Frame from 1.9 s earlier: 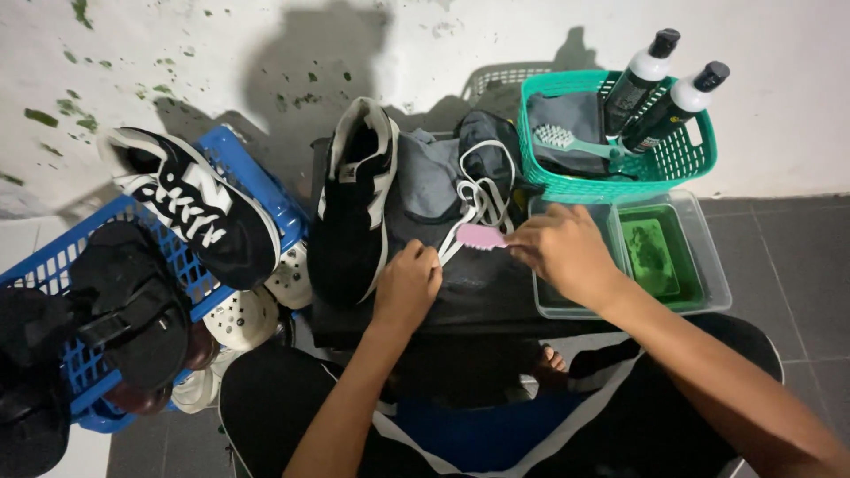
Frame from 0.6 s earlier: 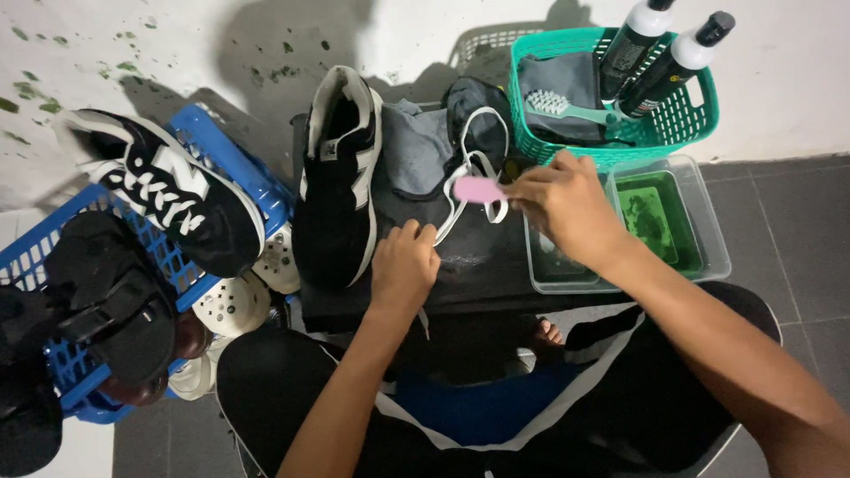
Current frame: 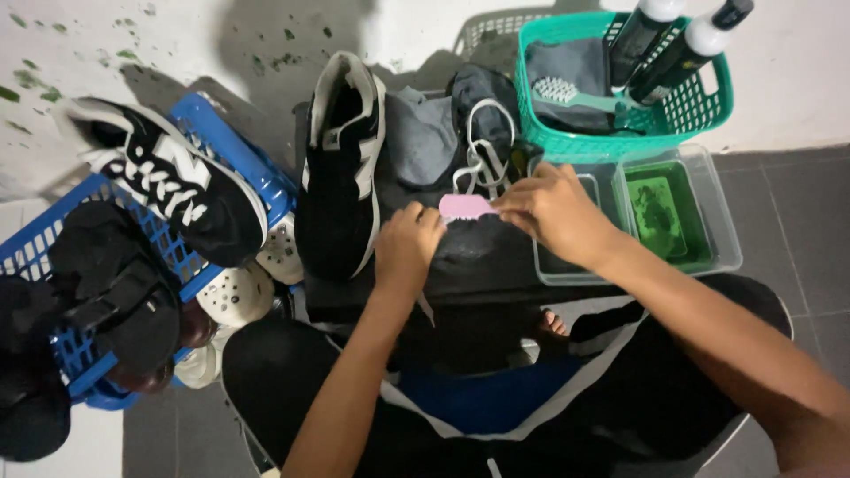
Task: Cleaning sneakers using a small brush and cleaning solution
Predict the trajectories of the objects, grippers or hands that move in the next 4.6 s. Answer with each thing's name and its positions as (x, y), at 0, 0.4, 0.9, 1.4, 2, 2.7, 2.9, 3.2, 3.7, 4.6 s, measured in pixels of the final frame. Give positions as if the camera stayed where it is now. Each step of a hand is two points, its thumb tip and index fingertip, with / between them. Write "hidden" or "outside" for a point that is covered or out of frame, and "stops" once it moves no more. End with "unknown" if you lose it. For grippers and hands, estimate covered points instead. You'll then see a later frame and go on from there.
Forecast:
small pink brush: (475, 207) (476, 207) (483, 201) (484, 203) (492, 188) (505, 159) (495, 191) (503, 183) (493, 194) (481, 191)
left hand: (441, 230)/(434, 222) (444, 239)/(434, 218) (435, 233)/(432, 227) (438, 226)/(436, 228) (445, 236)/(441, 209) (445, 230)/(441, 225) (452, 228)/(449, 213) (453, 221)/(448, 217) (448, 218)/(447, 209) (442, 218)/(445, 208)
right hand: (504, 219)/(505, 218) (505, 214)/(505, 215) (508, 211)/(510, 209) (511, 211)/(509, 209) (516, 203)/(513, 199) (535, 177)/(528, 169) (518, 204)/(516, 201) (531, 199)/(529, 193) (519, 203)/(519, 201) (510, 203)/(507, 197)

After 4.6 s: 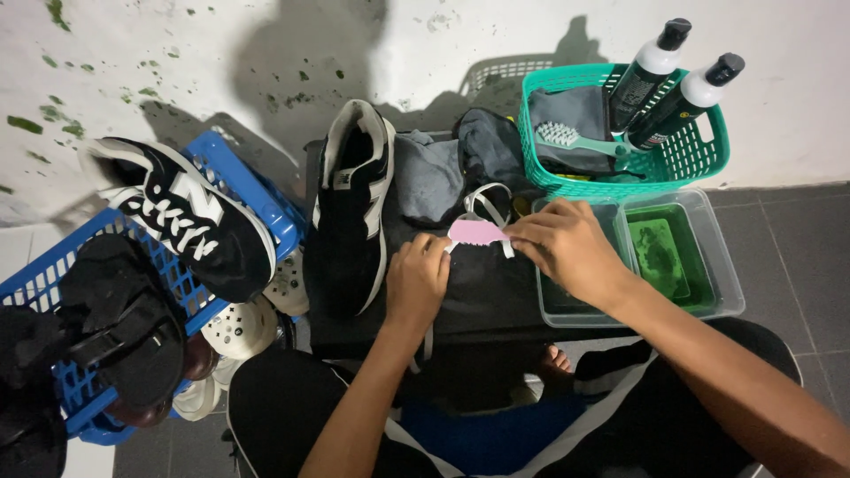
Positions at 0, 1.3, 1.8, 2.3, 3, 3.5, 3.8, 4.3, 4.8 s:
small pink brush: (486, 232) (496, 218) (487, 232) (496, 228) stops
white shoelace: (471, 215) (460, 233) (458, 242) stops

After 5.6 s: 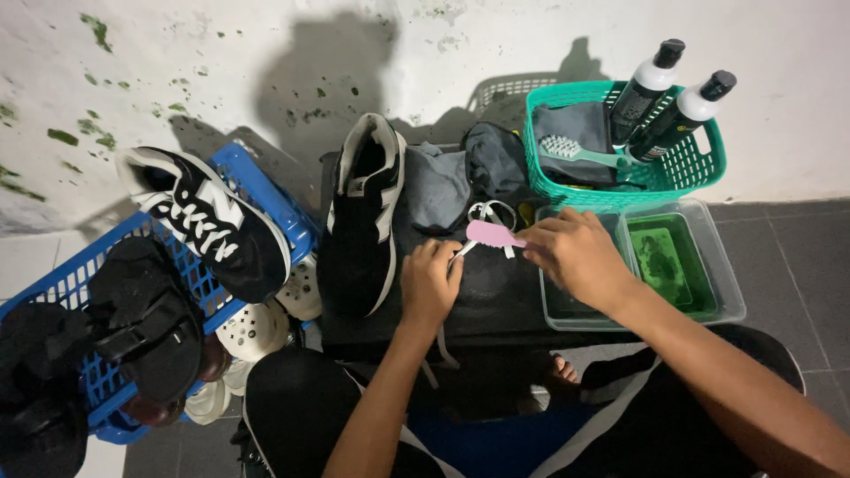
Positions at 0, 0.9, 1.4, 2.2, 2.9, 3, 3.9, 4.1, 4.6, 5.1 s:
small pink brush: (501, 236) (499, 236) (497, 241) (501, 226) (496, 239) (502, 226) (501, 235) (498, 244) (513, 219) (500, 237)
left hand: (462, 259)/(460, 250) (461, 259)/(460, 250) (461, 261)/(460, 256) (449, 273)/(454, 256) (457, 261)/(454, 255) (456, 262)/(453, 259) (457, 264)/(455, 260) (455, 264)/(453, 252) (453, 260)/(455, 251) (460, 259)/(460, 231)
right hand: (527, 257)/(523, 246) (524, 252)/(521, 245) (520, 255)/(521, 250) (525, 243)/(520, 236) (523, 253)/(517, 245) (528, 241)/(524, 233) (525, 252)/(525, 246) (523, 259)/(522, 253) (538, 239)/(534, 228) (523, 256)/(518, 248)

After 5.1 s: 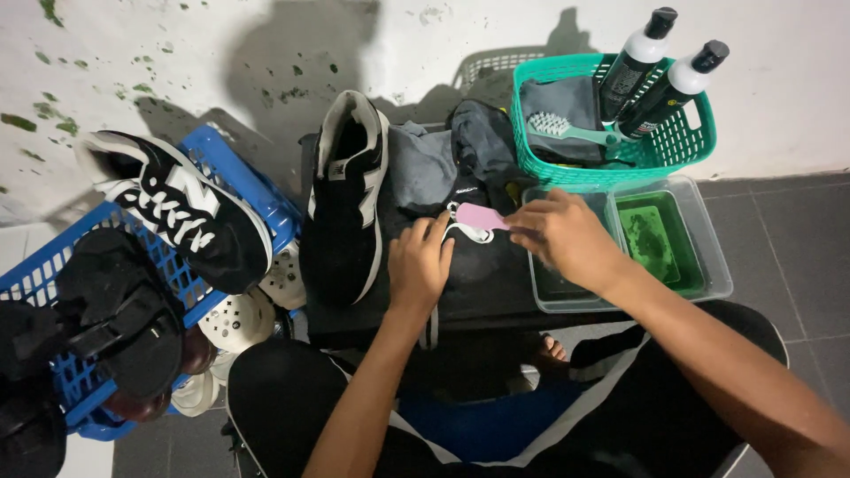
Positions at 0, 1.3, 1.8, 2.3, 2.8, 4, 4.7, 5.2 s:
small pink brush: (489, 219) (485, 218) (499, 191) (476, 210) (482, 217) (498, 201) (485, 219) (495, 198)
left hand: (449, 242)/(447, 214) (443, 245)/(450, 229) (433, 240)/(439, 229) (430, 240)/(431, 231) (451, 244)/(439, 236) (438, 247)/(433, 250) stops
right hand: (513, 237)/(508, 229) (513, 232)/(511, 223) (524, 212)/(517, 205) (504, 223)/(501, 220) (507, 227)/(504, 225) (519, 222)/(518, 215) (511, 235)/(509, 232) (516, 217)/(514, 214)

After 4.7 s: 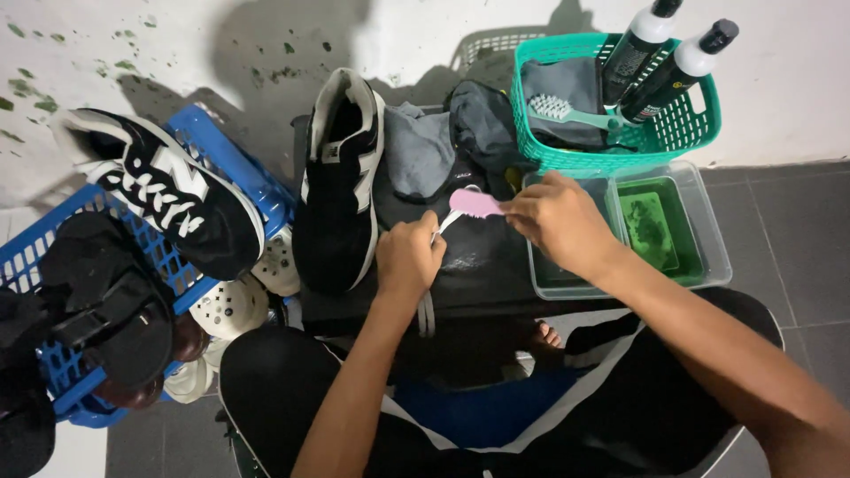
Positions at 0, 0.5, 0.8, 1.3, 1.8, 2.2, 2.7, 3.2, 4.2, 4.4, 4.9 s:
small pink brush: (483, 204) (493, 183) (483, 205) (481, 207) (481, 211) (482, 209) (481, 211) (479, 213) (487, 200) (473, 212) (485, 196)
right hand: (510, 221)/(508, 218) (515, 202)/(513, 199) (510, 217)/(508, 216) (508, 218)/(504, 216) (520, 219)/(503, 216) (521, 224)/(506, 218) (521, 223)/(506, 219) (520, 219)/(498, 213) (526, 208)/(507, 211) (515, 218)/(498, 221) (522, 200)/(503, 202)

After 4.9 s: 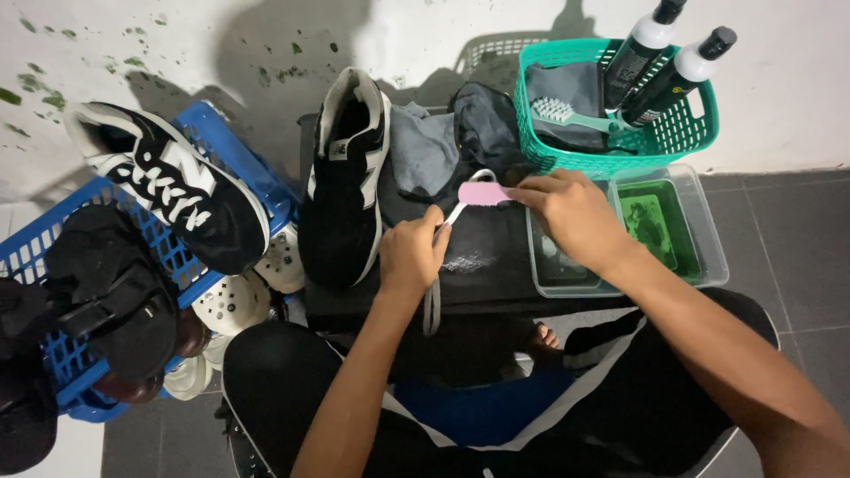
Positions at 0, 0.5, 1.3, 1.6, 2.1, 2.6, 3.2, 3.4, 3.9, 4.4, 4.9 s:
small pink brush: (491, 194) (477, 208) (488, 203) (487, 204) (484, 206) (492, 201) (492, 189) (483, 196) (486, 197) (493, 196) (478, 213)
white shoelace: (453, 215) (444, 225) (452, 221) (451, 220) (450, 223) (451, 221) (452, 218) (449, 222) (451, 220) (454, 218) (447, 232)
left hand: (448, 230)/(437, 227) (447, 232)/(436, 226) (448, 233)/(439, 231) (447, 232)/(439, 233) (444, 232)/(438, 232) (451, 233)/(438, 228) (438, 245)/(437, 234) (430, 239)/(433, 232) (443, 234)/(436, 238) (443, 236)/(435, 240) (443, 242)/(438, 250)
right hand: (528, 198)/(509, 200) (521, 219)/(498, 215) (520, 214)/(508, 210) (518, 215)/(508, 208) (514, 218)/(505, 213) (527, 212)/(514, 211) (527, 198)/(510, 197) (520, 208)/(505, 206) (519, 207)/(506, 205) (527, 207)/(512, 204) (515, 217)/(505, 219)

